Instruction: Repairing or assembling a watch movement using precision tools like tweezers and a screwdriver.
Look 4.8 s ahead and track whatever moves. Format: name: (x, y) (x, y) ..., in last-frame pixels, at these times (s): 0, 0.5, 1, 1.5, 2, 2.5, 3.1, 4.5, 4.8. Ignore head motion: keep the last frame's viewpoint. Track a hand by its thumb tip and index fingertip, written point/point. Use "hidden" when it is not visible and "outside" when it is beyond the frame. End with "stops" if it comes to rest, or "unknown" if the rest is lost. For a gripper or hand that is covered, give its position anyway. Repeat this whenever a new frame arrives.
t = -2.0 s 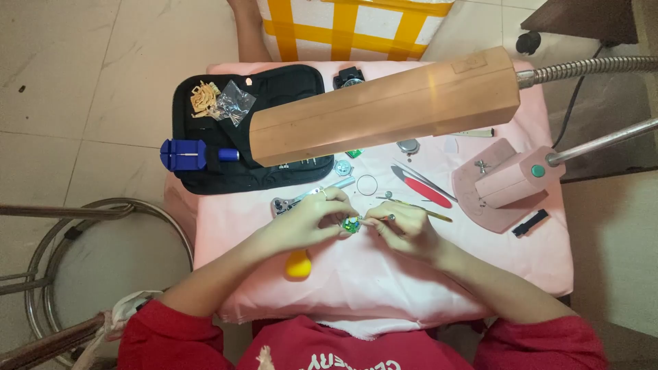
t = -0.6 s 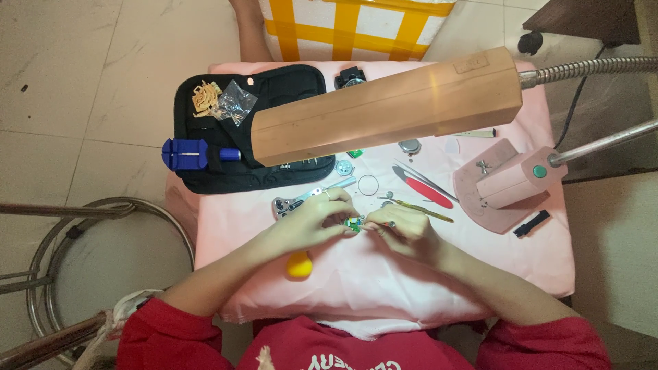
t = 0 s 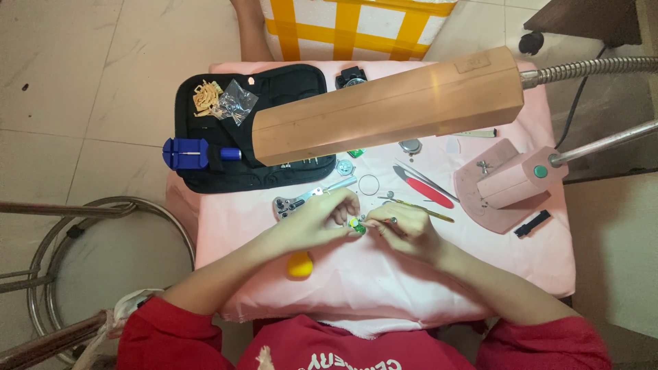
right hand: (369, 221)/(365, 222) (370, 220)/(365, 221) (371, 218)/(365, 220) (373, 219)/(368, 222) (371, 219)/(368, 223) (373, 218)/(369, 223) (375, 217)/(375, 225) (378, 216)/(373, 226) (385, 216)/(378, 216)

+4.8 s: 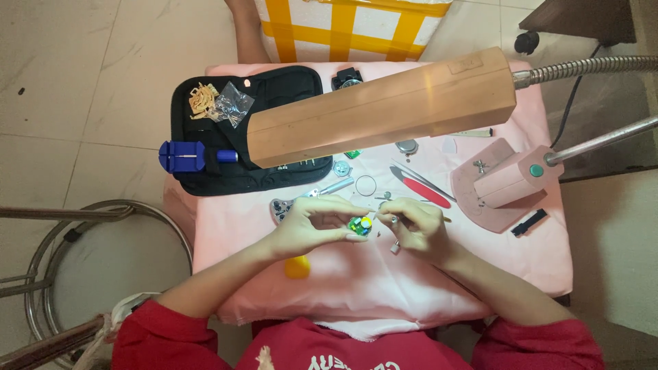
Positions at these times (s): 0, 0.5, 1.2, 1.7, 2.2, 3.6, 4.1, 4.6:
green watch movement: (360, 225) (358, 224) (342, 220) stops
small precision screwdriver: (392, 218) (442, 213) hidden hidden hidden hidden hidden hidden
left hand: (360, 240)/(369, 210) (359, 240)/(370, 210) (346, 238)/(337, 207) (350, 233)/(344, 211) stops
right hand: (383, 217)/(375, 216) (418, 206)/(390, 203) (376, 218)/(372, 216) (368, 223)/(371, 221) (365, 222)/(370, 221) (363, 220)/(364, 221) (362, 226)/(363, 229) (364, 233)/(360, 232)

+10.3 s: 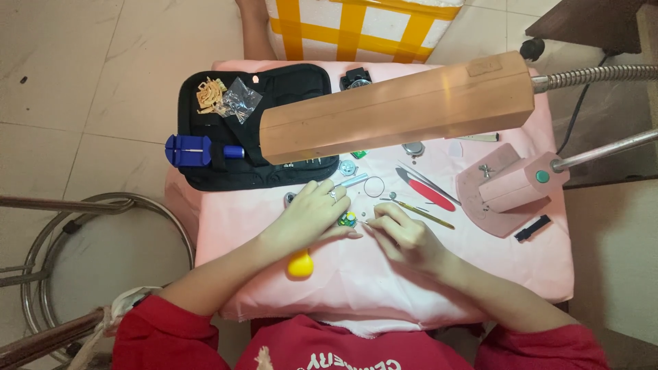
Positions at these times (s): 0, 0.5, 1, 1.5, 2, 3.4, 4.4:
left hand: (359, 234)/(345, 210) (359, 234)/(346, 209) (358, 233)/(348, 209) (358, 232)/(349, 209) (359, 232)/(350, 212) (353, 216)/(348, 210) (347, 232)/(349, 209)

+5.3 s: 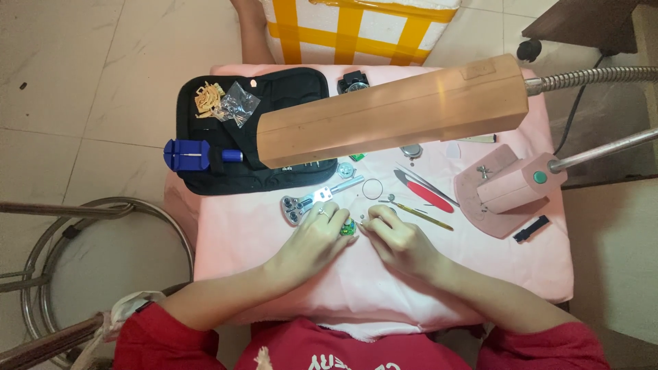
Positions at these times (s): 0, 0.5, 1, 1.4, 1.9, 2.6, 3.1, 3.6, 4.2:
left hand: (348, 237)/(348, 215) (345, 231)/(348, 212) (346, 232)/(349, 213) (349, 225)/(350, 212) (350, 223)/(349, 215) (345, 223)/(348, 216) stops
right hand: (367, 230)/(367, 233) (366, 230)/(367, 231) (367, 231)/(367, 233) (366, 231)/(366, 233) (370, 226)/(369, 226) (366, 231)/(365, 232) (366, 232)/(365, 232) (366, 232)/(365, 232) (378, 215)/(375, 214)

